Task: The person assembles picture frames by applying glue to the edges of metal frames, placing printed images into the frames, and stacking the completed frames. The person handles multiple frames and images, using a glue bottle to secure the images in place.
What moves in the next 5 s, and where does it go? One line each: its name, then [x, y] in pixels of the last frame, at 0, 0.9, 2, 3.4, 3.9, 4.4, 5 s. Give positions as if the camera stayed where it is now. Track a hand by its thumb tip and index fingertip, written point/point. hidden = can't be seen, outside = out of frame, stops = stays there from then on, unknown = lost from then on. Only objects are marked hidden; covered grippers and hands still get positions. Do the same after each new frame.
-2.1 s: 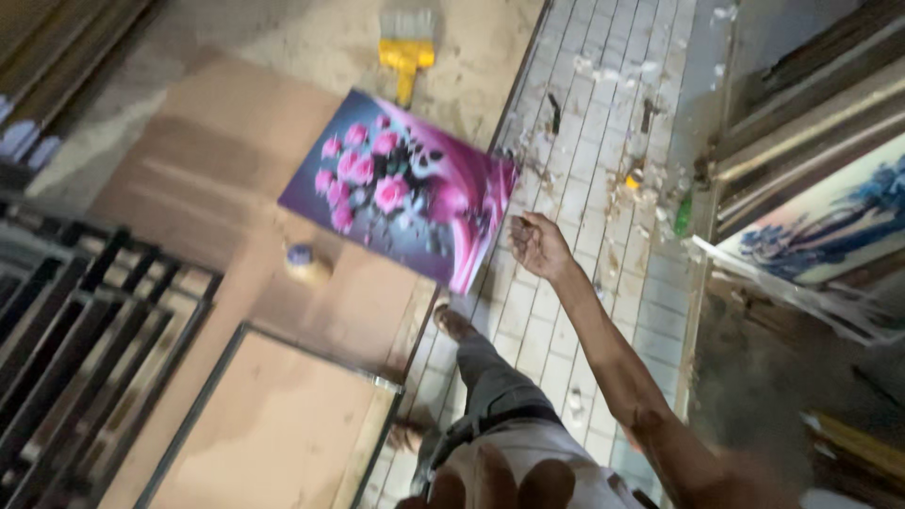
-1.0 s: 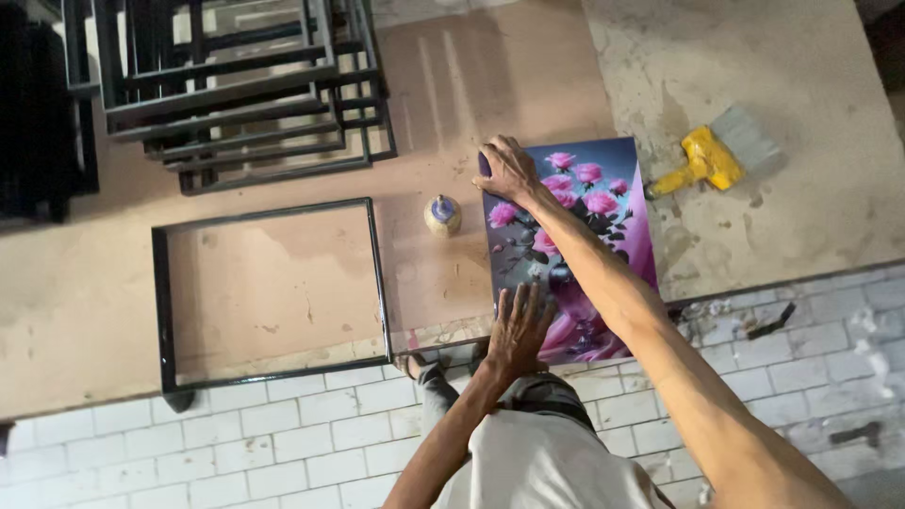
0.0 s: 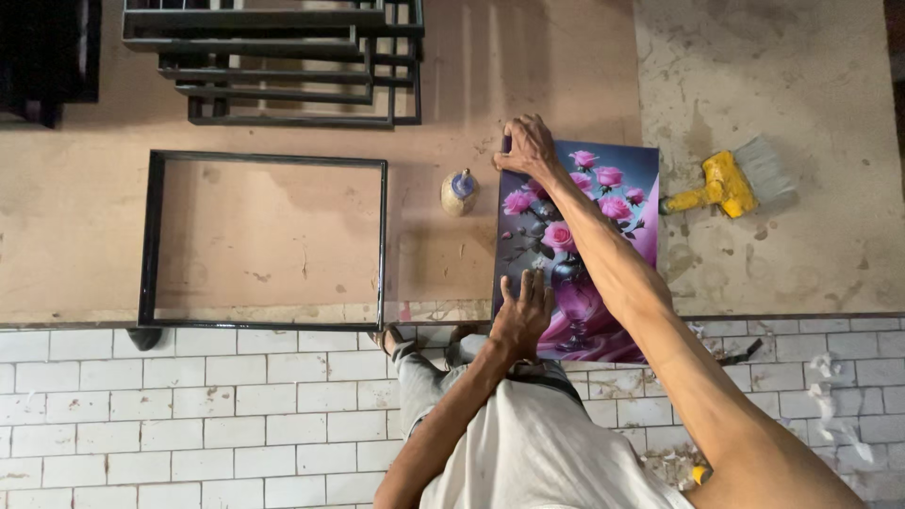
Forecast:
pink roses print: [577, 252] [577, 250] [571, 255] hidden [351, 237] [290, 273] [278, 246]
left hand: [540, 345]/[545, 282] [536, 365]/[551, 290] [536, 367]/[552, 293] [419, 333]/[418, 303] [205, 281]/[215, 267] [188, 293]/[175, 271] [205, 264]/[180, 241]
right hand: [484, 153]/[498, 126] [494, 149]/[507, 126] [659, 126]/[684, 139] unknown

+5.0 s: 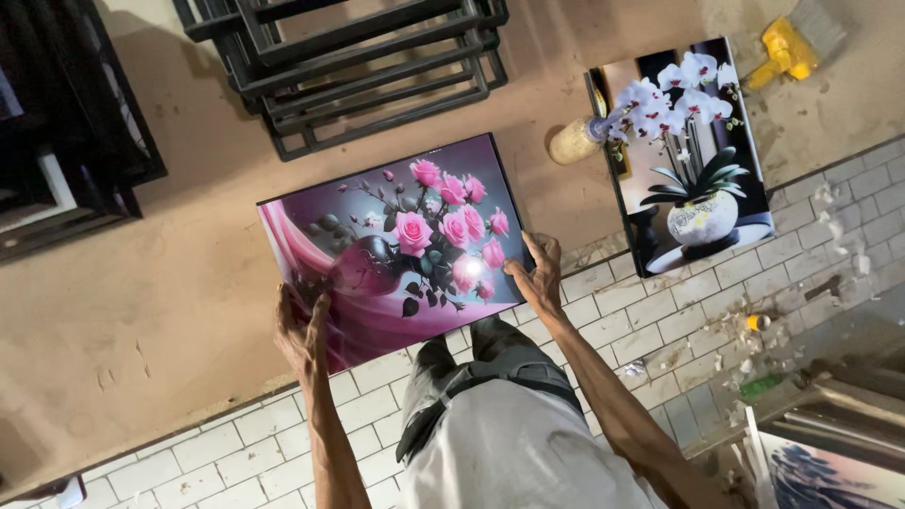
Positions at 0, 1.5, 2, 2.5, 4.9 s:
pink roses print: [396, 252] [417, 246] [421, 242] [413, 238] outside
black rectangular picture frame: [394, 247] [409, 248] [410, 246] [404, 244] outside
left hand: [323, 297]/[282, 285] [390, 357]/[338, 306] [420, 339]/[379, 284] [369, 309]/[298, 291] outside
right hand: [507, 263]/[520, 226] [461, 177]/[458, 124] [396, 227]/[377, 157] [448, 229]/[472, 173] outside

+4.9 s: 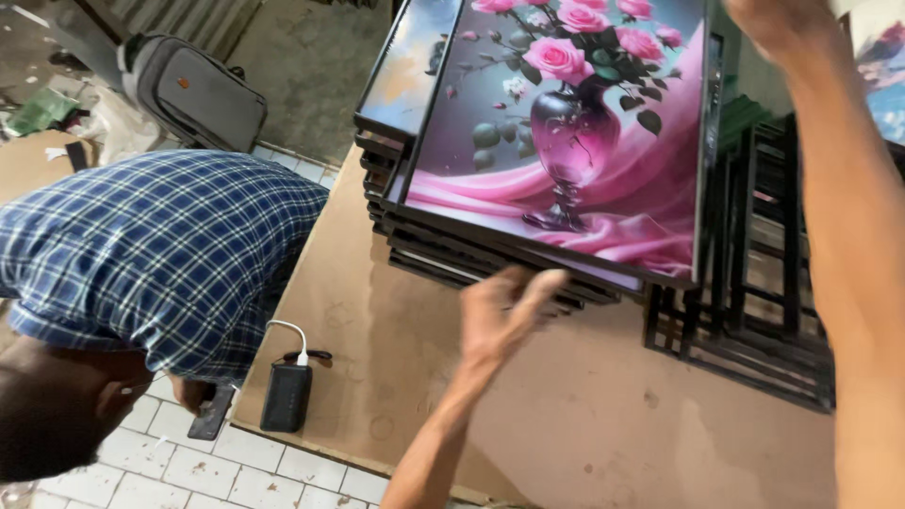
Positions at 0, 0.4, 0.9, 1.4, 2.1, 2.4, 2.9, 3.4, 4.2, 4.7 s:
pink roses print: [568, 110] [554, 98] [545, 85] [542, 87] [511, 97] [511, 97] hidden hidden hidden hidden
black rectangular picture frame: [566, 113] [553, 100] [544, 87] [541, 89] [508, 99] [508, 99] hidden hidden hidden hidden
black rectangular picture frame: [879, 257] [879, 257] [879, 257] [879, 257] [879, 257] [879, 257] [879, 257] [891, 377] [700, 478] [700, 465]
glue bottle with blue nozzle: outside outside outside outside outside outside outside outside outside [665, 499]
left hand: [548, 278]/[541, 294] [394, 183]/[386, 156] [374, 149]/[396, 125] [364, 152]/[380, 130] [363, 319]/[380, 315] [608, 405]/[605, 399] [795, 345]/[826, 331] [697, 426]/[724, 428] [568, 446]/[571, 416] outside/[572, 466]
right hand: outside/[728, 15] [704, 266]/[685, 257] [652, 246]/[637, 252] [689, 249]/[665, 262] [694, 383]/[678, 381] [774, 499]/[738, 476] outside/[904, 495] outside outside outside/[660, 477]

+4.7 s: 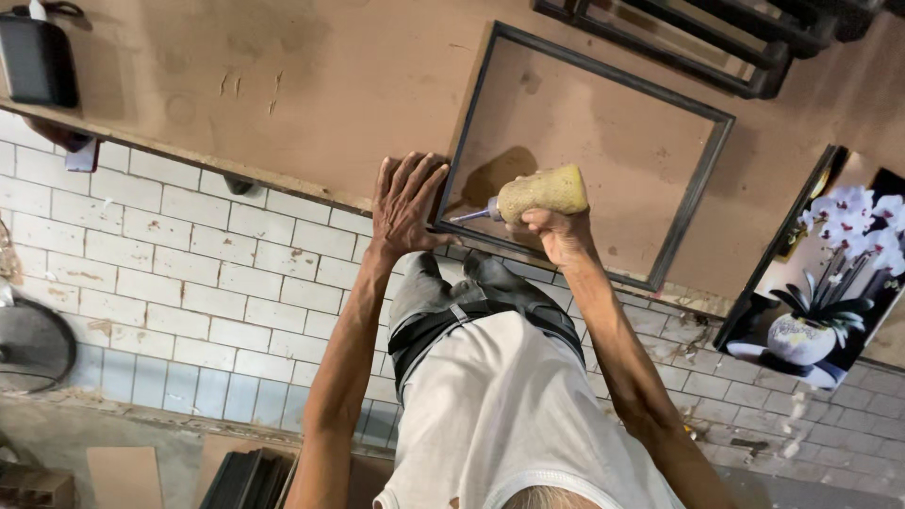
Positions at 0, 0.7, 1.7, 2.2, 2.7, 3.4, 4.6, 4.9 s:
glue bottle with blue nozzle: [537, 195] [525, 194] [576, 23] [655, 106] [781, 147] [658, 284] [447, 167] [565, 224]
right hand: [531, 217]/[539, 175] [514, 215]/[529, 175] [550, 45]/[584, 2] [621, 119]/[669, 88] [740, 145]/[789, 127] [635, 288]/[667, 257] [431, 197]/[447, 147] [542, 240]/[550, 218]

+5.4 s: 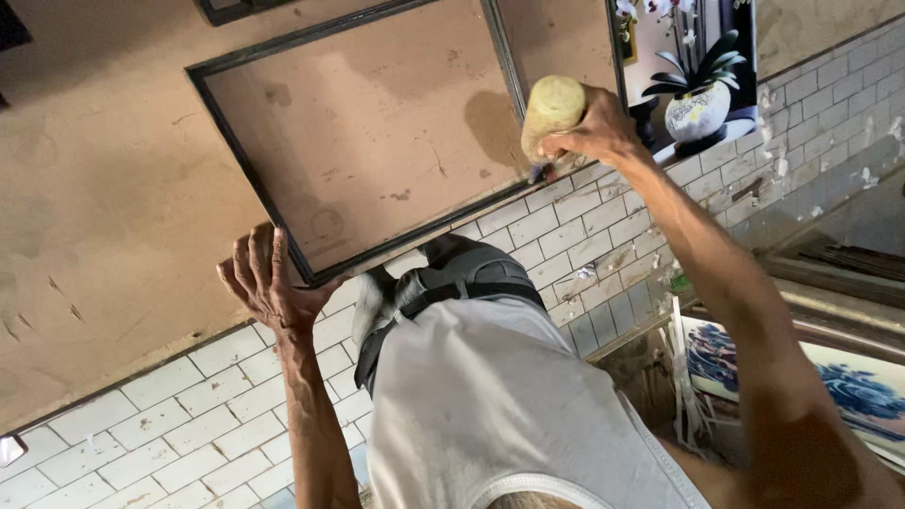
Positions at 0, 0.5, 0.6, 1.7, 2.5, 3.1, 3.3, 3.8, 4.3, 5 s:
white orchid print: [687, 57] [687, 57] [687, 57] [687, 57] [687, 57] [687, 57] [687, 57] [687, 57] [689, 25] [696, 33]
glue bottle with blue nozzle: [552, 117] [481, 58] [459, 14] [583, 43] [590, 38] stops
left hand: [353, 264]/[279, 227] [353, 268]/[279, 230] [353, 267]/[280, 229] [338, 276]/[264, 230] [545, 224]/[552, 218] [604, 179]/[613, 157] [603, 183]/[606, 155] [598, 174]/[599, 142] [604, 169]/[606, 141] [604, 153]/[611, 130]
right hand: [546, 145]/[550, 98] [487, 93]/[479, 41] [460, 54]/[452, 0] [597, 25]/[568, 23] [693, 149]/[681, 144] outside outside outside outside outside

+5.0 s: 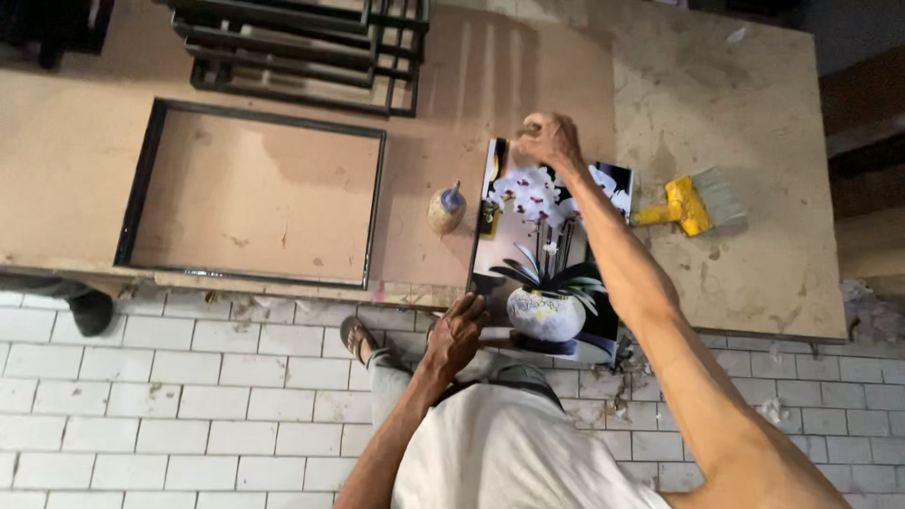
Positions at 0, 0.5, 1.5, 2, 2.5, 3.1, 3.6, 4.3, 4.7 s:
white orchid print: [552, 252] [551, 252] [597, 239] [601, 269] [338, 212] [268, 203] [263, 195] [259, 195] [264, 204]
left hand: [476, 330]/[490, 312] [483, 339]/[488, 303] [484, 337]/[492, 310] [392, 341]/[398, 278] [196, 257]/[210, 255] [174, 235]/[156, 211] [184, 224]/[161, 203] [176, 242]/[146, 215] [193, 264]/[149, 229]
right hand: [514, 130]/[517, 116] [481, 142]/[492, 135] [556, 135]/[551, 124] [639, 183]/[642, 153] [468, 190]/[483, 156] [395, 243]/[417, 216] [378, 225]/[401, 202] [387, 240]/[407, 216] [385, 278]/[413, 241]

